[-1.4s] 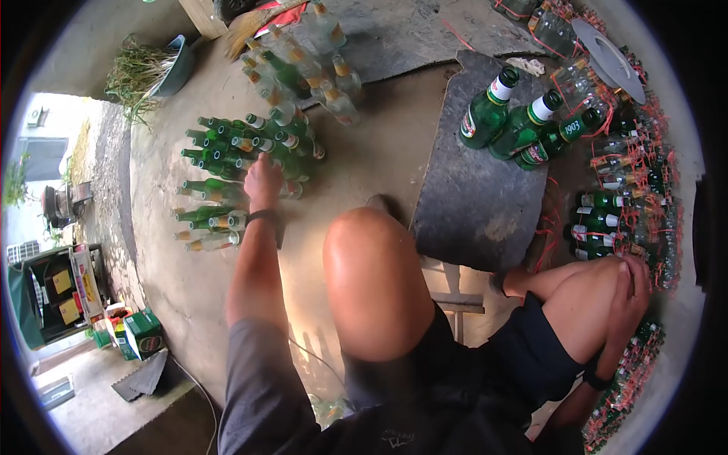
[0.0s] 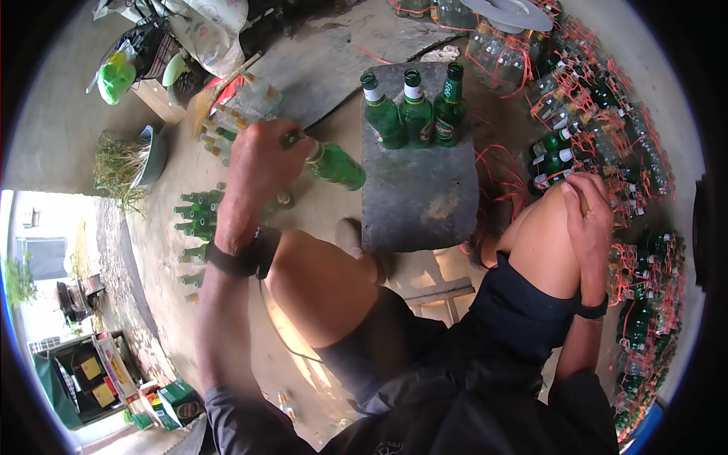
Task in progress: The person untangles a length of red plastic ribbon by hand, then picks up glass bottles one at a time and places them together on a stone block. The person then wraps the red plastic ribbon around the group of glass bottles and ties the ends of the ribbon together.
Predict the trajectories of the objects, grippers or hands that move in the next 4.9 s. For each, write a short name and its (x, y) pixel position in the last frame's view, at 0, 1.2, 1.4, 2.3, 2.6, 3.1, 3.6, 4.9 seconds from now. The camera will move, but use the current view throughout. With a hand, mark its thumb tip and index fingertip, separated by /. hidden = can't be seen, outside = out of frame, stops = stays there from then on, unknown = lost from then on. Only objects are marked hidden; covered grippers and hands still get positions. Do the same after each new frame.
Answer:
green glass bottle with white neck label: (332, 163) (388, 146) (388, 148) (384, 149) (384, 147) (378, 144) stops
green glass bottle with white neck label: hidden hidden hidden hidden hidden hidden (246, 214) (299, 190)
left hand: (305, 142)/(297, 129) (376, 122)/(368, 118) (379, 124)/(370, 115) (373, 128)/(366, 116) (373, 129)/(362, 109) (267, 153)/(263, 144) (241, 200)/(235, 190) (265, 184)/(254, 184)

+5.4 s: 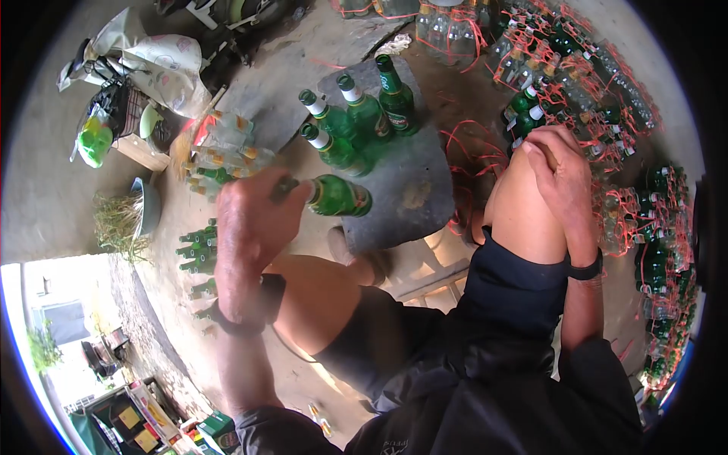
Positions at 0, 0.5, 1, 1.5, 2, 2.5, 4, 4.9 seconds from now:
green glass bottle with white neck label: (333, 196) (374, 149) (381, 145) (380, 144) (383, 146) (374, 135) (367, 140) (367, 140)
green glass bottle with white neck label: hidden hidden hidden hidden hidden hidden (238, 232) (257, 234)
left hand: (303, 188)/(290, 178) (360, 133)/(345, 131) (367, 127)/(355, 125) (365, 122)/(354, 121) (362, 121)/(348, 116) (355, 130)/(340, 106) (227, 233)/(220, 230) (241, 229)/(238, 230)
right hand: (532, 145)/(537, 138) (532, 146)/(538, 139) (533, 146)/(537, 139) (533, 146)/(536, 139) (534, 144)/(534, 137) (533, 142)/(532, 134) (518, 135)/(515, 129) (527, 139)/(528, 134)

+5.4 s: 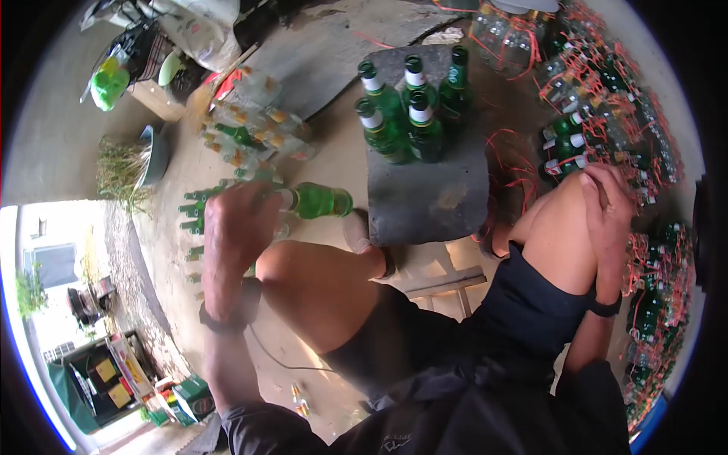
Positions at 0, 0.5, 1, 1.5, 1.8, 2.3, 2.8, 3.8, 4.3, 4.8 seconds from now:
green glass bottle with white neck label: (315, 201) (434, 182) (486, 141) (480, 135) (474, 140) (467, 124) stops
left hand: (274, 199)/(272, 189) (419, 165)/(415, 142) (494, 118)/(484, 110) (486, 106)/(475, 100) (484, 104)/(469, 99) (471, 105)/(459, 104) (470, 114)/(462, 96) (233, 147)/(238, 141) (238, 181)/(232, 166) (250, 179)/(248, 178)
right hand: (589, 177)/(589, 170) (593, 182)/(597, 175) (594, 184)/(600, 178) (600, 186)/(606, 181) (602, 187)/(603, 179) (596, 182)/(596, 174) (592, 178)/(590, 168) (589, 174)/(587, 164) stops

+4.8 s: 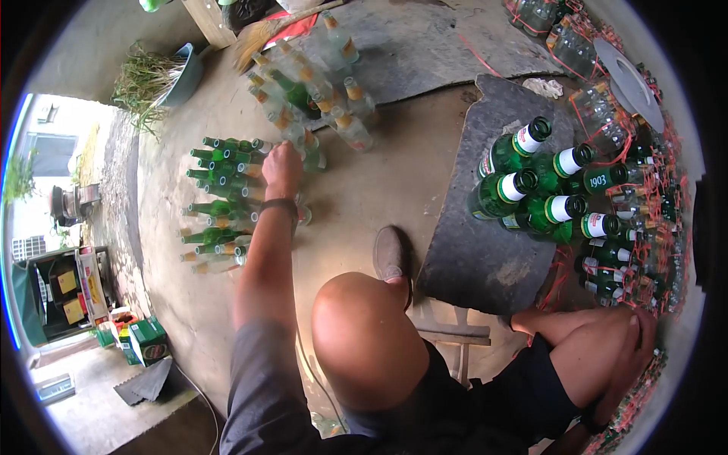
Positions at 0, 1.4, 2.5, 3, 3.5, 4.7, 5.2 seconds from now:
green glass bottle with pale labels: (291, 166) (499, 268) (508, 267) (515, 264) (512, 260) (493, 252) (488, 239)
left hand: (294, 153)/(290, 150) (496, 263)/(496, 235) (519, 261)/(503, 249) (524, 266)/(513, 245) (520, 258)/(518, 236) (502, 256)/(494, 227) (434, 242)/(428, 199)
right hand: (638, 322)/(639, 312) (639, 337)/(641, 330) stops

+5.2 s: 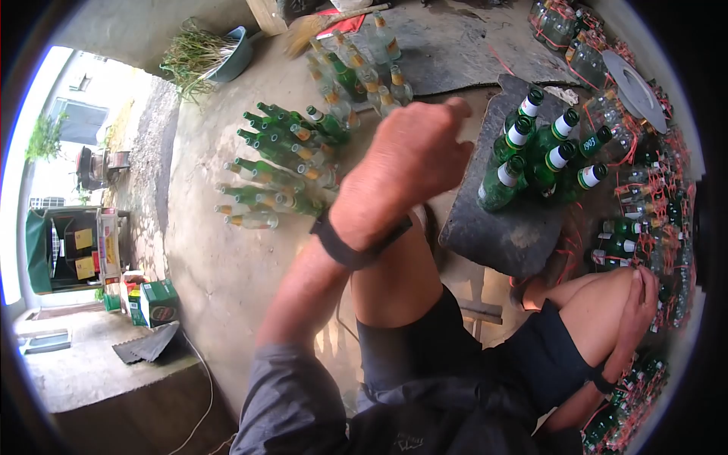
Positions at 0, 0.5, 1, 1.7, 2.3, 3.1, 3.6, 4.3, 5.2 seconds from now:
green glass bottle with white neck label: (330, 126) (330, 126) (331, 123) (345, 135) (399, 180) (527, 244) (544, 214) (546, 209) (541, 207)
left hand: (461, 142)/(456, 117) (317, 113)/(313, 103) (314, 118)/(310, 104) (336, 128)/(328, 128) (376, 177)/(371, 164) (534, 257)/(533, 238) (558, 216)/(555, 202) (563, 204)/(557, 189) (552, 206)/(545, 176)
right hand: (640, 275)/(641, 268) (641, 274)/(642, 266) (641, 259)/(639, 259) (641, 262)/(638, 265) (643, 283)/(643, 275) (643, 283)/(645, 278) (643, 285)/(647, 281) (643, 286)/(647, 282) (642, 280)/(643, 272)

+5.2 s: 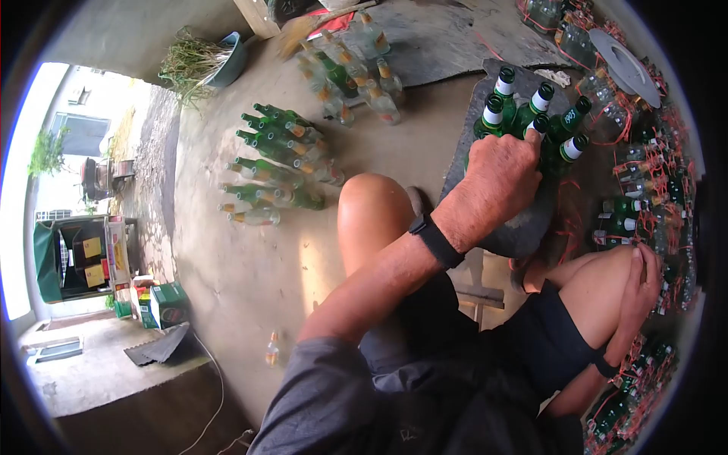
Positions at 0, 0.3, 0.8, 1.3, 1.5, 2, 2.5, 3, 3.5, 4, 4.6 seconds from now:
green glass bottle: hidden hidden hidden hidden hidden hidden (251, 201) (255, 204) (265, 218) (285, 205) (394, 161)
left hand: (532, 177)/(522, 148) (486, 168)/(469, 140) (284, 143)/(280, 137) (272, 145)/(263, 133) (275, 142)/(268, 131) (245, 169)/(243, 165) (239, 197)/(232, 192) (244, 203)/(242, 204) (246, 219)/(242, 219) (255, 204)/(249, 200) (332, 144)/(326, 131)
right hand: (640, 253)/(641, 246) (639, 250)/(640, 242) (640, 246)/(641, 239) (642, 243)/(644, 238) (641, 238)/(642, 234) (640, 234)/(640, 232) (642, 233)/(642, 231) (640, 231)/(640, 228) (643, 244)/(645, 238) (640, 251)/(640, 244) (643, 259)/(645, 253)

